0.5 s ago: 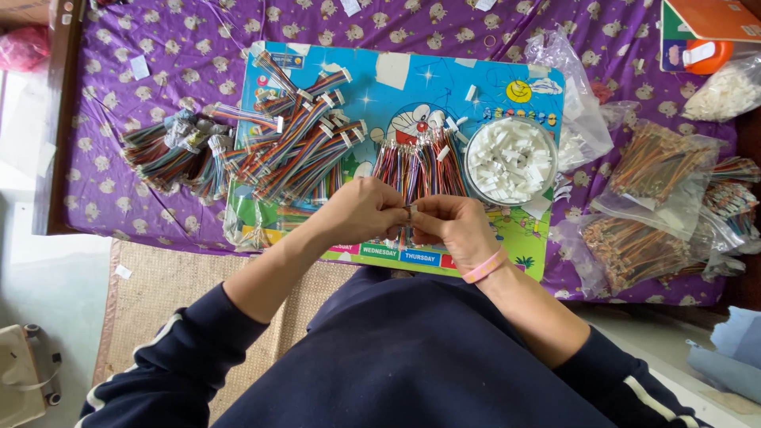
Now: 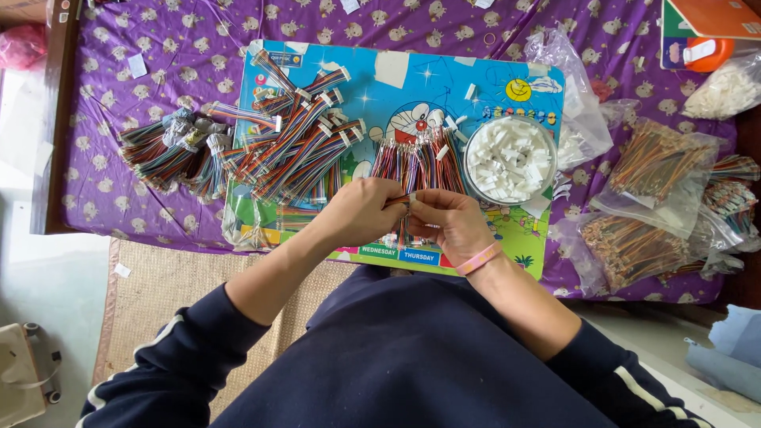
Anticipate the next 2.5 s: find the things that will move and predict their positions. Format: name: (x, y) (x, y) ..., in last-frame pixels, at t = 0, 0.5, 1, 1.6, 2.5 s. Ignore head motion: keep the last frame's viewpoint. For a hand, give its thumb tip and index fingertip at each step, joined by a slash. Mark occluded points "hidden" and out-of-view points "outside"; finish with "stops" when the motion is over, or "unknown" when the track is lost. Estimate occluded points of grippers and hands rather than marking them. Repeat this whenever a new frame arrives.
left hand: (403, 207)/(395, 223) (396, 192)/(394, 202) (397, 190)/(395, 200) (399, 170)/(409, 168) (411, 190)/(404, 199)
right hand: (413, 207)/(411, 202) (413, 209)/(411, 202) (413, 212)/(411, 206) (420, 198)/(414, 193) (426, 199)/(420, 191)

